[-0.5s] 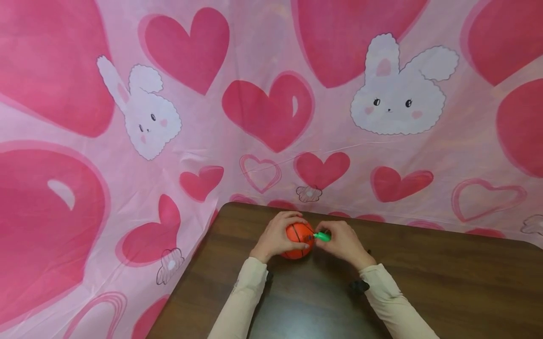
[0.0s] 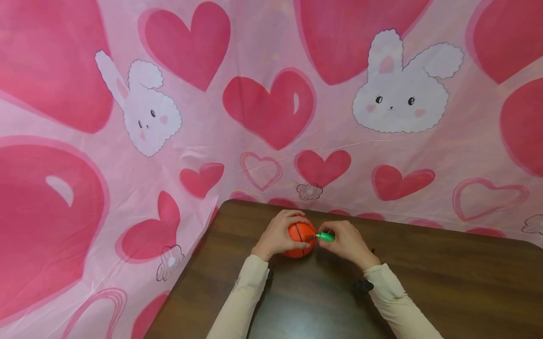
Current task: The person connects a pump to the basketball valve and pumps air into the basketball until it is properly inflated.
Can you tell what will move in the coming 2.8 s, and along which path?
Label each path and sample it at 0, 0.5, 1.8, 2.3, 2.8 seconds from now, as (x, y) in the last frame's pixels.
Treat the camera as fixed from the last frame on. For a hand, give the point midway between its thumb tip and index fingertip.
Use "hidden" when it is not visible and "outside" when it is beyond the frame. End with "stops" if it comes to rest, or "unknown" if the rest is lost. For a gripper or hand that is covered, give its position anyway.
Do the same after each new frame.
green inflation needle: (326, 236) (329, 238) (366, 248) (366, 254) (364, 255)
right hand: (320, 241) (323, 242) (360, 252) (358, 261) (356, 262)

